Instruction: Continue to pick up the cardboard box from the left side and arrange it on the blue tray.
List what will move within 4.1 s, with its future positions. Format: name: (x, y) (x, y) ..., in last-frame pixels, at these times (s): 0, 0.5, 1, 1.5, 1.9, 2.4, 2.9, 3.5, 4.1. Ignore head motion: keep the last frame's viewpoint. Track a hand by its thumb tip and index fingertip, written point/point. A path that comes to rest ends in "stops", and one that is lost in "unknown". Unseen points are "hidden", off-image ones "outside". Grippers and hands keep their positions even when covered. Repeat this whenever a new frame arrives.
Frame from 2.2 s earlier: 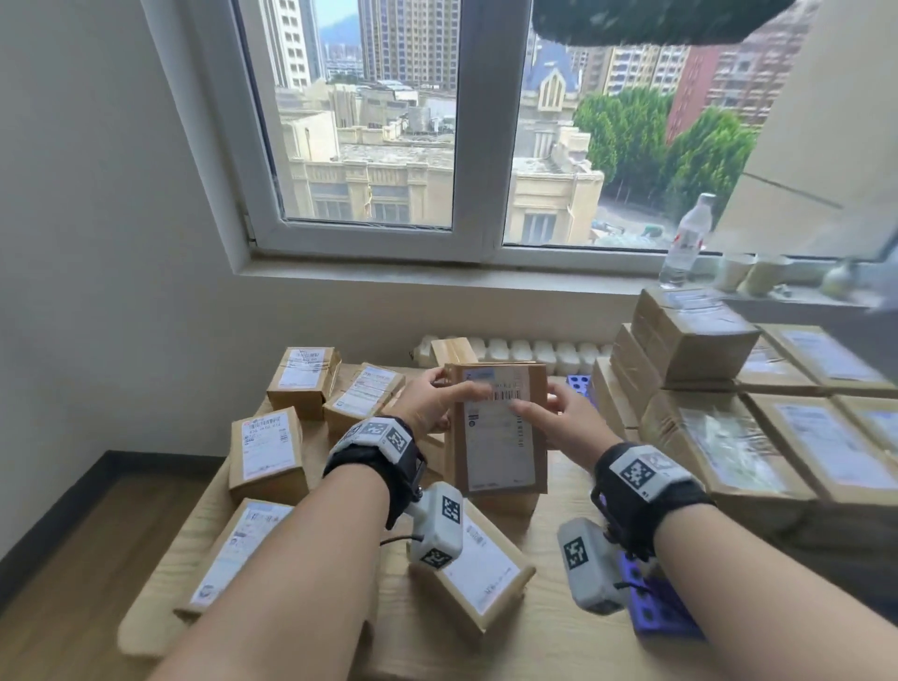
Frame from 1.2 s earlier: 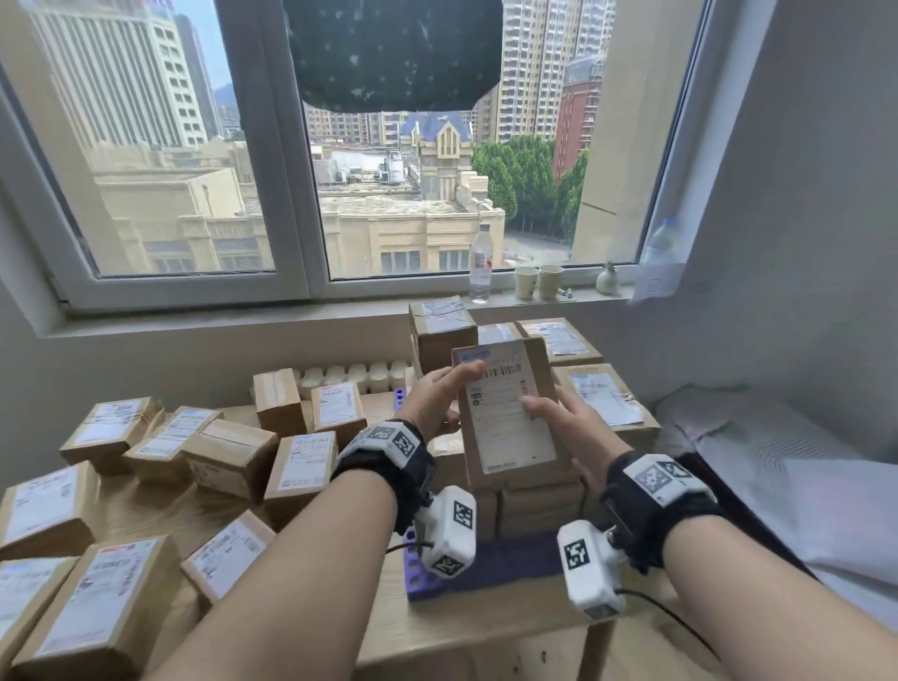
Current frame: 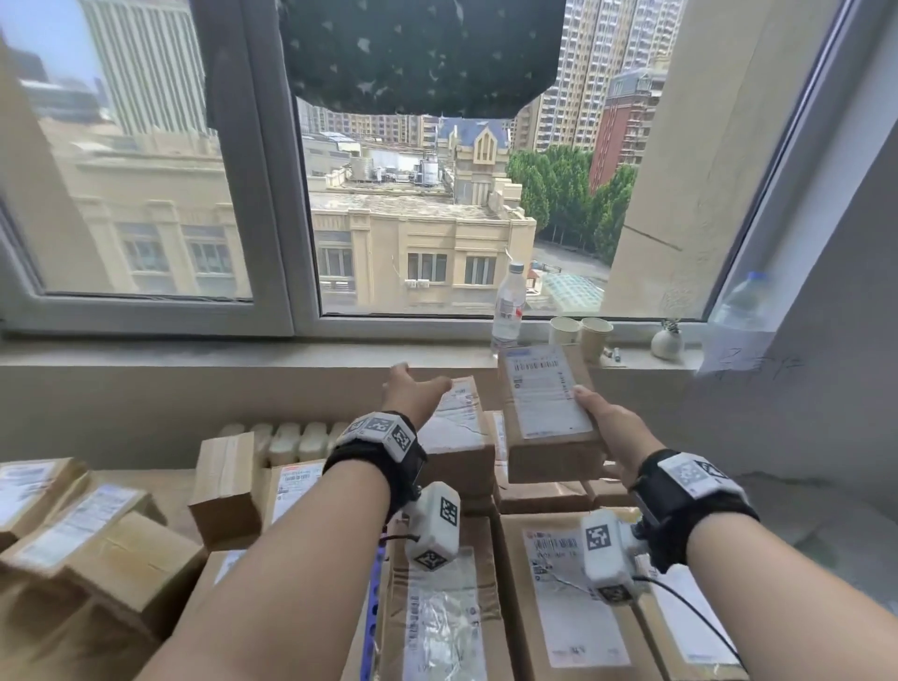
cardboard box with blue-marked shipping label: (547, 407) (531, 427) stops
left hand: (449, 380)/(406, 365) (454, 415)/(420, 409) (459, 411)/(428, 404) (444, 409)/(397, 386) (443, 406)/(405, 378) (400, 441)/(387, 414) (280, 496)/(291, 483) outside/(6, 623) outside
right hand: (573, 378)/(566, 416) (553, 398)/(551, 428) (553, 407)/(554, 435) (556, 400)/(568, 404) (535, 393)/(536, 376) (477, 430)/(464, 425) (363, 481)/(353, 484) (109, 598)/(98, 606) outside

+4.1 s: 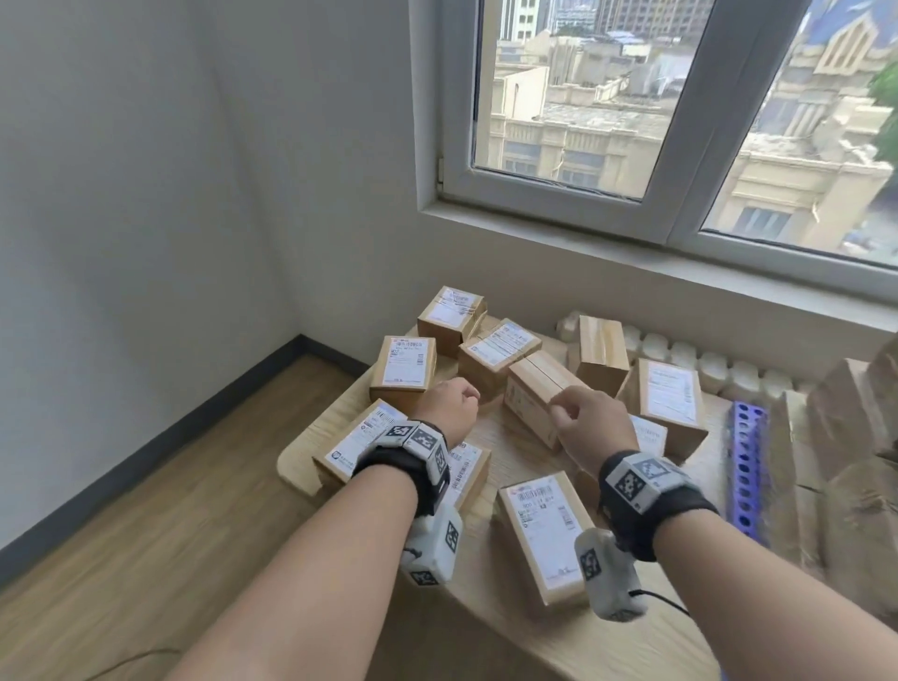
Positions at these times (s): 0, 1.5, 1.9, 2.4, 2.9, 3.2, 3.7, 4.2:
taped cardboard box with white shipping label: (542, 396) (543, 389) (564, 404) (666, 456) (879, 514) outside outside outside
left hand: (468, 391)/(477, 392) (505, 363)/(502, 359) (523, 377)/(511, 365) (631, 400)/(616, 423) (829, 429)/(829, 485) outside outside outside
right hand: (557, 405)/(546, 408) (535, 383)/(567, 353) (559, 394)/(601, 367) (705, 447)/(745, 431) outside outside outside outside

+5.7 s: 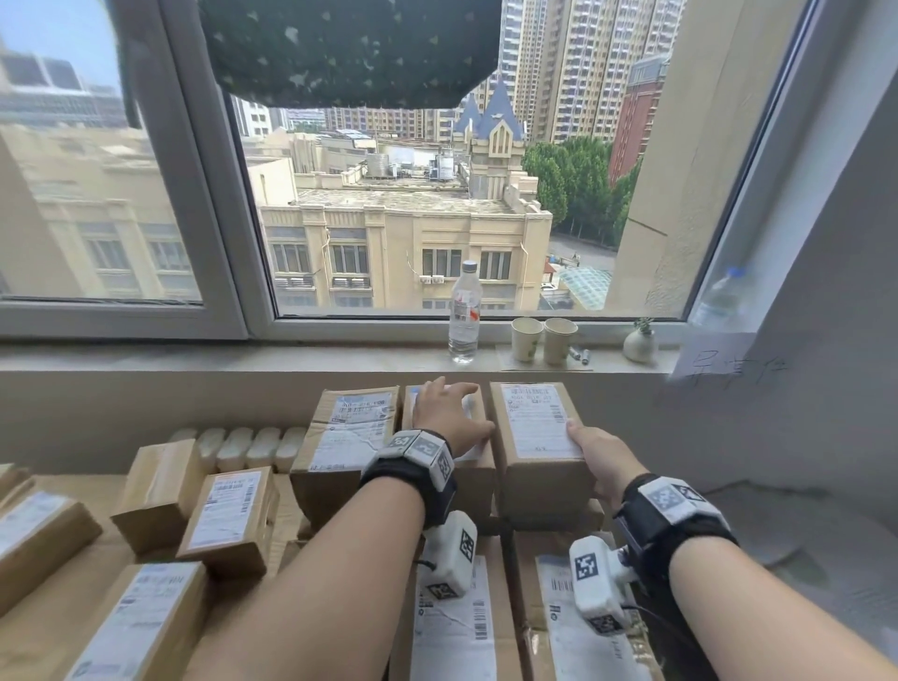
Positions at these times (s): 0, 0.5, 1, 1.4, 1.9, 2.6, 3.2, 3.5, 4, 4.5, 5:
left hand: (490, 423)/(474, 383) (464, 400)/(462, 381) (451, 426)/(449, 404) (390, 477)/(385, 454) (191, 555)/(194, 522) outside outside outside outside outside outside
right hand: (567, 419)/(560, 437) (571, 404)/(574, 408) (510, 418)/(504, 395) (435, 469)/(429, 449) (227, 535)/(232, 521) outside outside outside outside outside outside

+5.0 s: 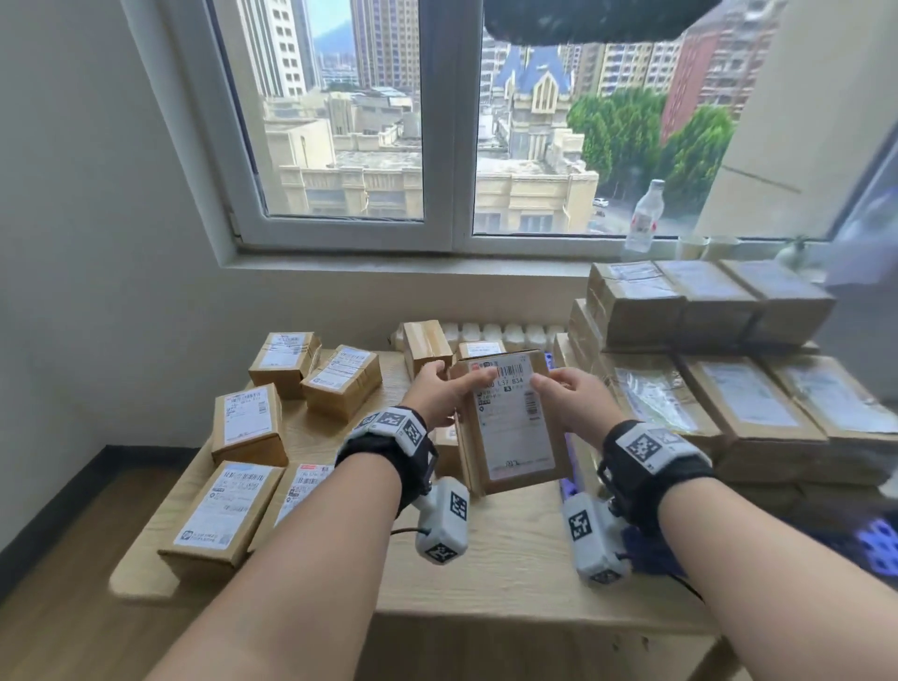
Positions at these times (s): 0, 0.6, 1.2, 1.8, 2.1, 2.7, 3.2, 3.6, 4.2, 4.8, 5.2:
cardboard box with white barcode label: (511, 421) (667, 337) (670, 350) (659, 364) (658, 364) (646, 363) stops
cardboard box with blue-marked QR label: (445, 442) (445, 442) (445, 442) (445, 442) (445, 442) (445, 442) (445, 442) (445, 442) (445, 442) (467, 424) (469, 430)
left hand: (500, 365)/(454, 364) (644, 270)/(602, 313) (646, 317)/(634, 340) (652, 327)/(627, 355) (652, 323)/(621, 350) (597, 318)/(579, 319) (487, 358)/(486, 354) (362, 391)/(371, 387) (396, 395)/(402, 396) (445, 398)/(431, 397) (454, 404)/(441, 433)
right hand: (532, 374)/(537, 380) (680, 311)/(667, 326) (703, 318)/(685, 339) (690, 333)/(678, 358) (686, 333)/(678, 357) (645, 290)/(636, 282) (530, 331)/(520, 328) (431, 370)/(426, 367) (464, 391)/(465, 390) (485, 394)/(492, 402) (484, 405)/(482, 426)

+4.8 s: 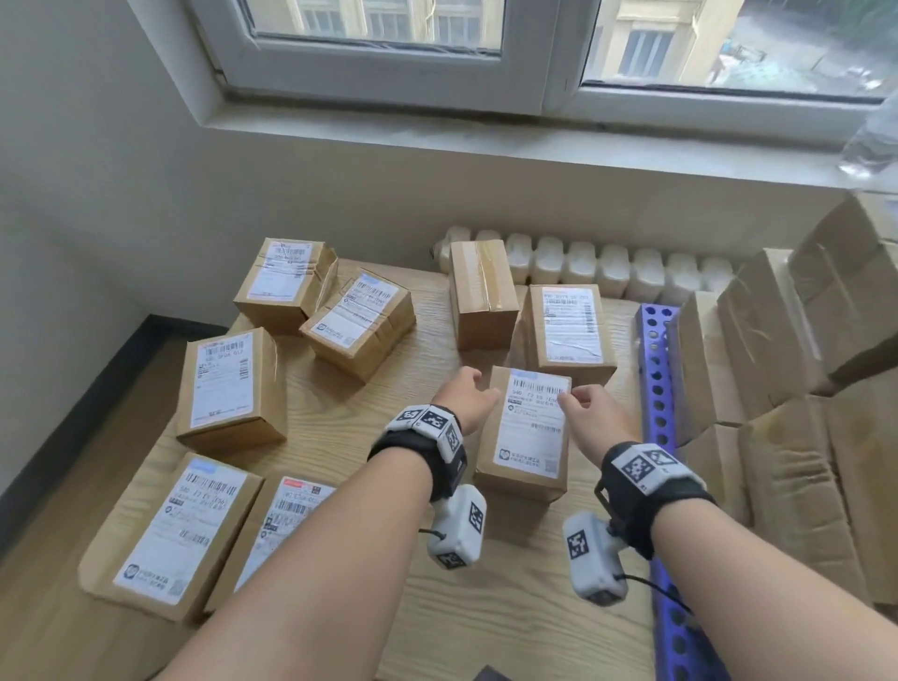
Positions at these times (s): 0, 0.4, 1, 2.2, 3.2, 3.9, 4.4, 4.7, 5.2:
cardboard box with blue-marked QR label: (526, 430) (527, 428) (516, 447) (626, 641) outside outside outside outside outside
left hand: (499, 389)/(479, 374) (511, 396)/(488, 413) (504, 411)/(464, 421) (600, 604)/(573, 516) unknown
right hand: (561, 390)/(568, 394) (557, 401)/(548, 425) (546, 397)/(531, 429) (774, 639)/(693, 643) unknown

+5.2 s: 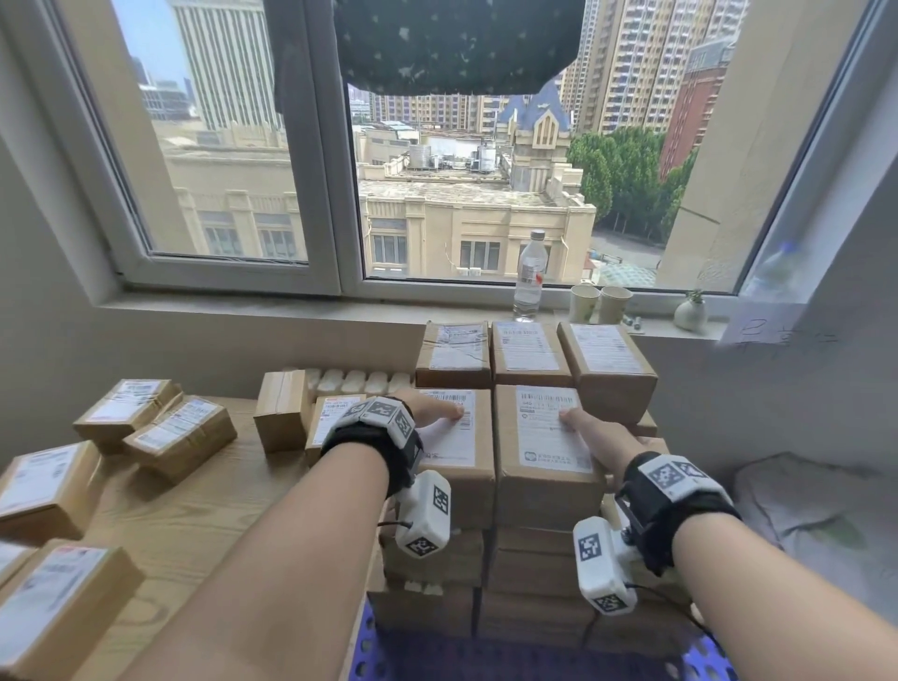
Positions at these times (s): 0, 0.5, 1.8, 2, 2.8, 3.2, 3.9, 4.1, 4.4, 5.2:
cardboard box with red-marked shipping label: (59, 604) (59, 604) (59, 604) (59, 604) (59, 604) (59, 604) (114, 593) (140, 588) (151, 581) (143, 593)
left hand: (464, 408)/(420, 406) (455, 404)/(411, 387) (217, 485)/(230, 464) (113, 509)/(132, 489) outside/(7, 547) (26, 556)/(45, 545) (83, 550)/(87, 548) (109, 553)/(125, 561) (136, 533)/(132, 562) (124, 551)/(141, 540)
right hand: (555, 411)/(563, 438) (563, 376)/(576, 385) (296, 457)/(296, 449) (198, 475)/(202, 469) (69, 534)/(82, 533) (91, 551)/(126, 535) (151, 544)/(187, 524) (162, 537)/(190, 552) (168, 531)/(178, 563) (167, 528)/(162, 564)

